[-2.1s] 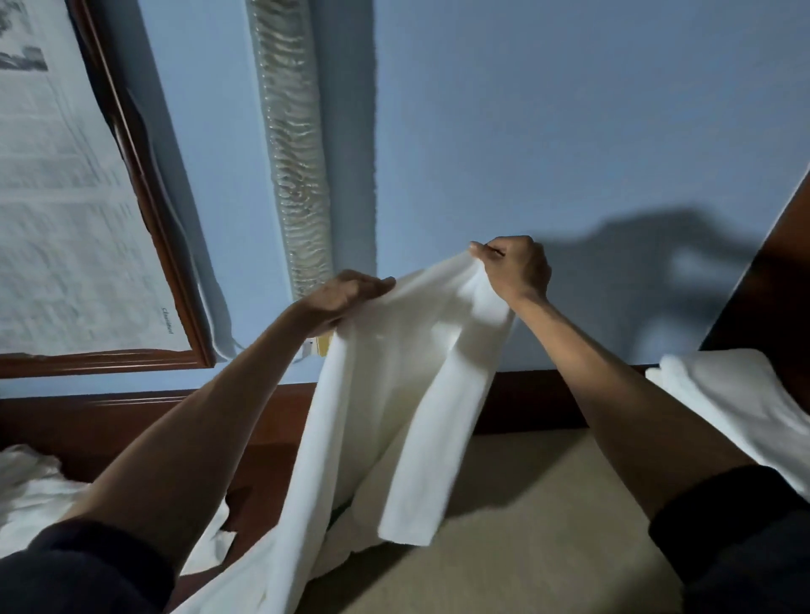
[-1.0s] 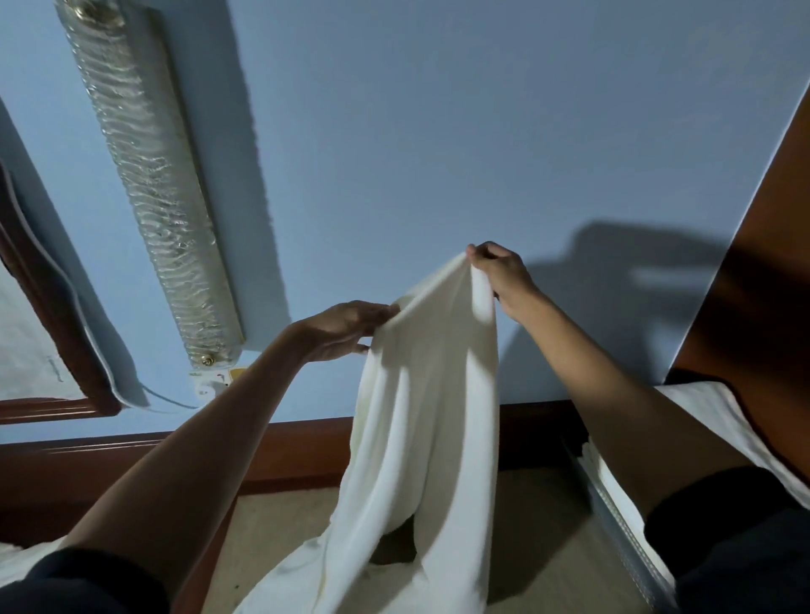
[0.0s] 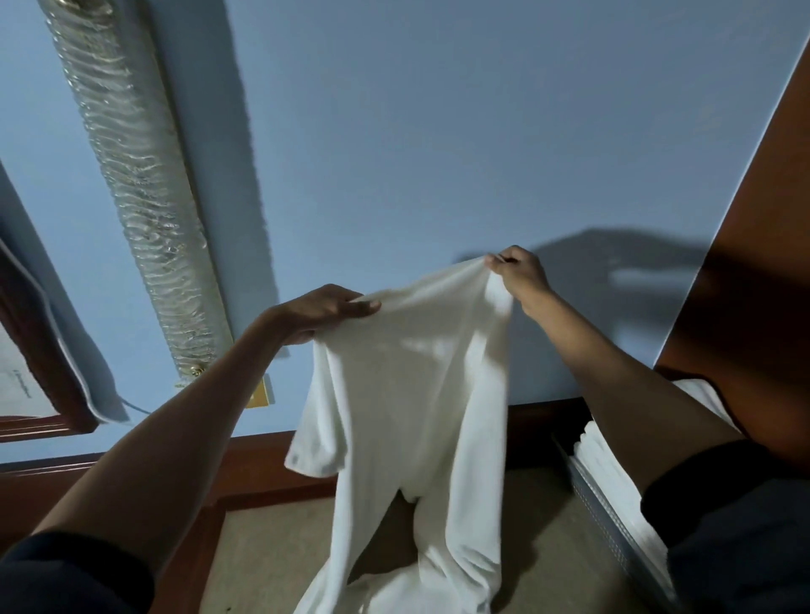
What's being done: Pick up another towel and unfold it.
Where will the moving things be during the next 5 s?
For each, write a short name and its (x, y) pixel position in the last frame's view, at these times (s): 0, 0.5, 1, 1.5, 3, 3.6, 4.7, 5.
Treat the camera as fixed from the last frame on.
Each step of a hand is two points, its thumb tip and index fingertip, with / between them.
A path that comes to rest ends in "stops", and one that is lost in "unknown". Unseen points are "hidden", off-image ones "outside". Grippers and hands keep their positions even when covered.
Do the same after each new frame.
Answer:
white towel with gold lettering: (411, 430) (389, 440) (407, 427) (418, 410) (469, 410) (472, 440) (429, 441) (416, 424)
left hand: (380, 303)/(375, 325) (382, 293)/(366, 308) (343, 283)/(304, 289) (361, 249)/(357, 262) (317, 241)/(299, 259) (436, 307)/(432, 320) (403, 315)/(406, 322) (348, 289)/(362, 301)
right hand: (488, 259)/(502, 268) (418, 297)/(427, 306) (471, 264)/(492, 278) (497, 254)/(529, 263) (496, 271)/(491, 276) (446, 275)/(447, 294) (407, 281)/(416, 302) (427, 295)/(424, 305)

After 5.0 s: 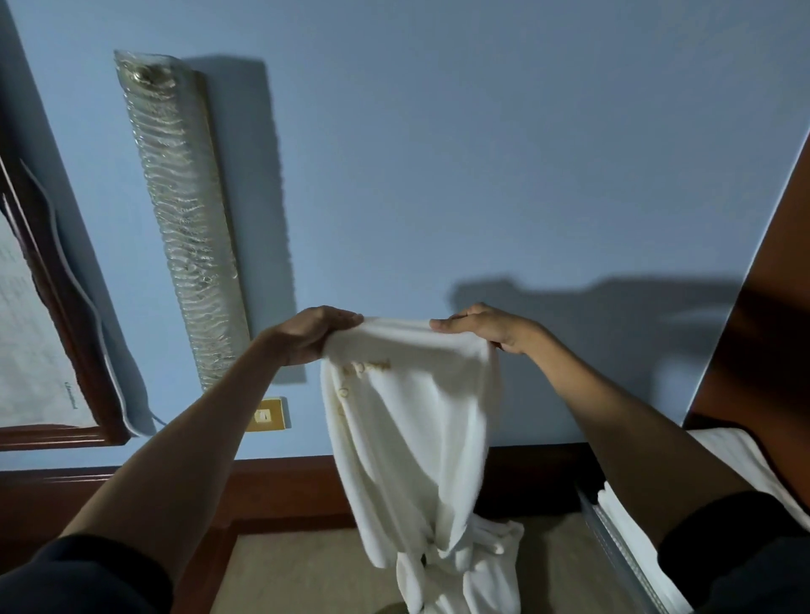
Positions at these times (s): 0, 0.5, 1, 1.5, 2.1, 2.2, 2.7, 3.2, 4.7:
white towel with gold lettering: (418, 456) (401, 461) (374, 443) (364, 455) (360, 462) (360, 469) (397, 501) (468, 478) (517, 488)
left hand: (359, 320)/(372, 331) (400, 342)/(396, 351) (377, 293)/(371, 311) (371, 290)/(363, 306) (271, 282)/(271, 300) (245, 286)/(246, 304) (397, 345)/(388, 328) (438, 295)/(425, 305) (529, 322)/(509, 330)
right hand: (430, 328)/(431, 337) (399, 317)/(431, 330) (406, 321)/(405, 323) (381, 323)/(381, 334) (378, 316)/(422, 338) (392, 331)/(423, 360) (414, 318)/(447, 341) (510, 316)/(511, 348) (541, 262)/(544, 300)

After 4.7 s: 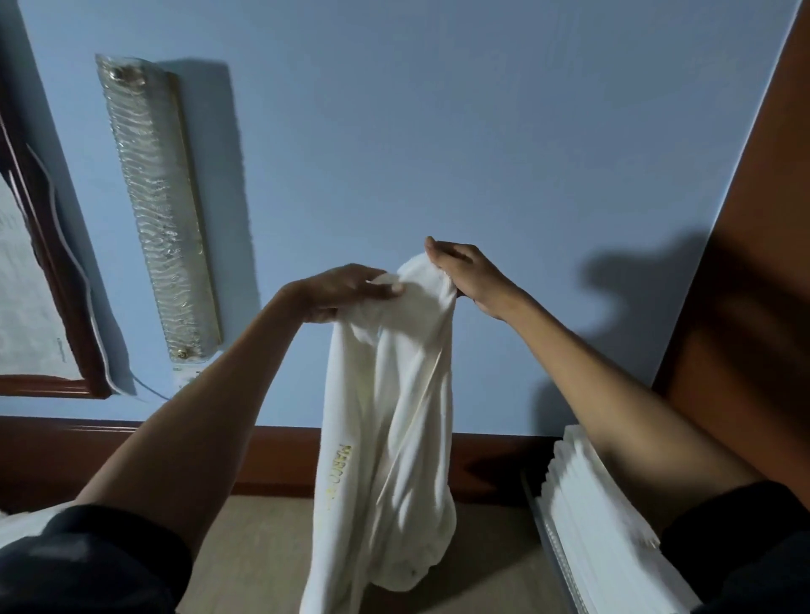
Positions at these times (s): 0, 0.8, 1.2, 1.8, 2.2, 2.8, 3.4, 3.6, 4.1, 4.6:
white towel with gold lettering: (386, 437) (377, 438) (354, 425) (410, 430) (400, 404) (427, 428) (393, 417) (393, 434) (397, 465) (387, 466)
left hand: (406, 292)/(403, 302) (353, 218)/(326, 230) (320, 290)/(309, 290) (391, 262)/(388, 279) (339, 262)/(333, 278) (413, 285)/(413, 301) (343, 261)/(344, 276) (357, 278)/(364, 273) (421, 343)/(407, 340) (399, 326)/(403, 328)
right hand: (420, 240)/(435, 278) (393, 316)/(396, 325) (407, 287)/(410, 304) (422, 272)/(442, 308) (447, 291)/(463, 322) (442, 295)/(470, 325) (471, 359)/(464, 370) (458, 322)/(455, 332) (423, 330)/(424, 332) (421, 339)/(417, 349)

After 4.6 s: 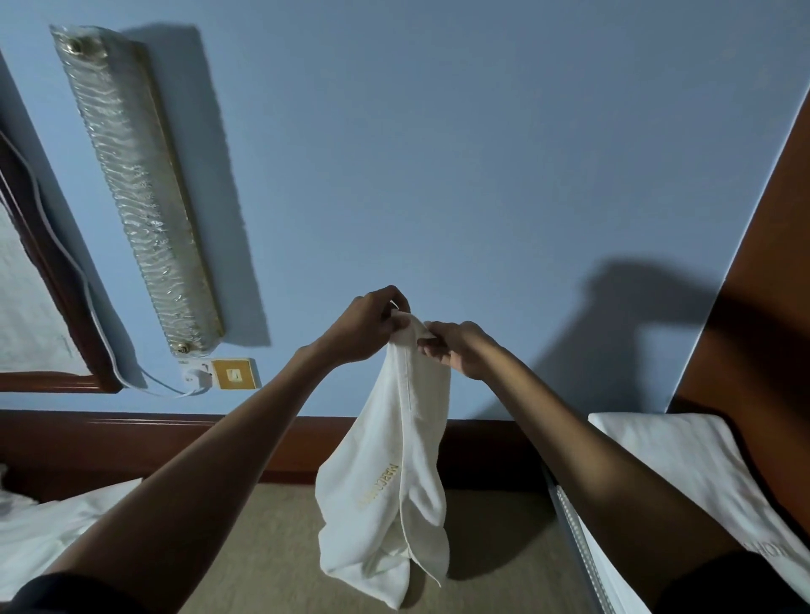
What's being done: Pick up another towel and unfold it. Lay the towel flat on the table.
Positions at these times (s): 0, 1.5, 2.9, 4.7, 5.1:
white towel with gold lettering: (390, 468) (357, 387) (259, 395) outside outside
left hand: (399, 316)/(403, 319) (159, 202)/(166, 181) (21, 246)/(46, 236) outside unknown
right hand: (425, 329)/(422, 339) (476, 299)/(517, 288) (494, 244)/(497, 259) outside (532, 490)/(536, 500)

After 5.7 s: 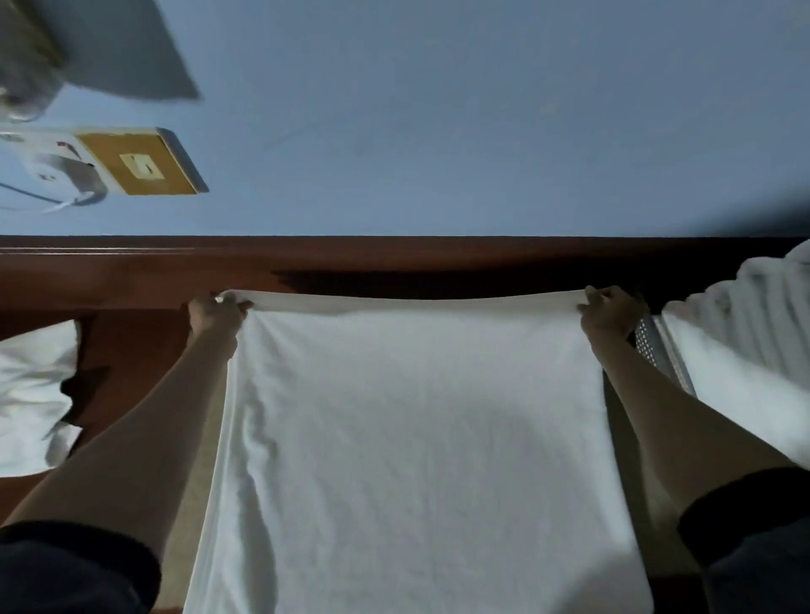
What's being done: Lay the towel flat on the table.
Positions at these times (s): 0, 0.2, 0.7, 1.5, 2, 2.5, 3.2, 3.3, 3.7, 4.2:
white towel with gold lettering: (418, 462) (416, 438) (424, 438) (452, 430) (431, 430) (403, 430) (393, 444) (397, 451) (401, 508) (398, 561)
left hand: (236, 300)/(228, 292) (244, 295)/(238, 288) (281, 317)/(266, 296) (440, 338)/(436, 309) (403, 357)/(398, 329) (300, 332)/(283, 306) (284, 377)/(277, 345) (271, 378)/(260, 351) (220, 567)/(206, 572) (192, 604)/(186, 600)
right hand: (586, 291)/(586, 297) (573, 292)/(579, 284) (533, 307)/(554, 298) (547, 325)/(555, 304) (435, 339)/(442, 320) (421, 339)/(431, 316) (385, 393)/(399, 367) (387, 399)/(402, 374) (380, 508)/(398, 470) (388, 559)/(405, 512)

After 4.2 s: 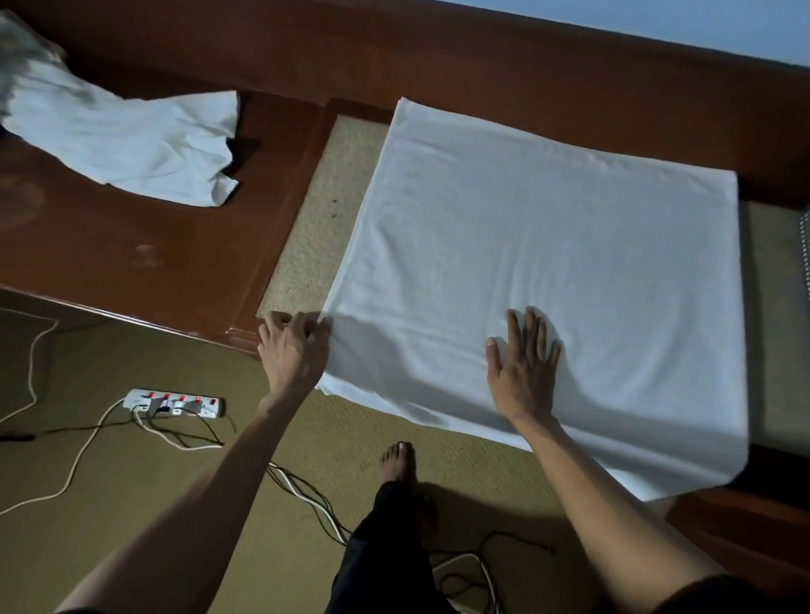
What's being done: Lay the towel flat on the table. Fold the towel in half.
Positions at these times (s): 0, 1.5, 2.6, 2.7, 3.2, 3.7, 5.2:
white towel with gold lettering: (544, 297) (529, 278) (559, 290) (573, 293) (570, 305) (599, 349) (579, 392)
left hand: (327, 319)/(317, 321) (440, 295)/(437, 261) (549, 330)/(549, 292) (550, 330)/(551, 291) (553, 325)/(548, 291) (412, 418)/(433, 429) (298, 436)/(279, 431)
right hand: (496, 342)/(516, 315) (509, 309)/(520, 312) (714, 390)/(741, 380) (692, 371)/(720, 355) (722, 409)/(748, 395) (711, 566)/(676, 545) outside

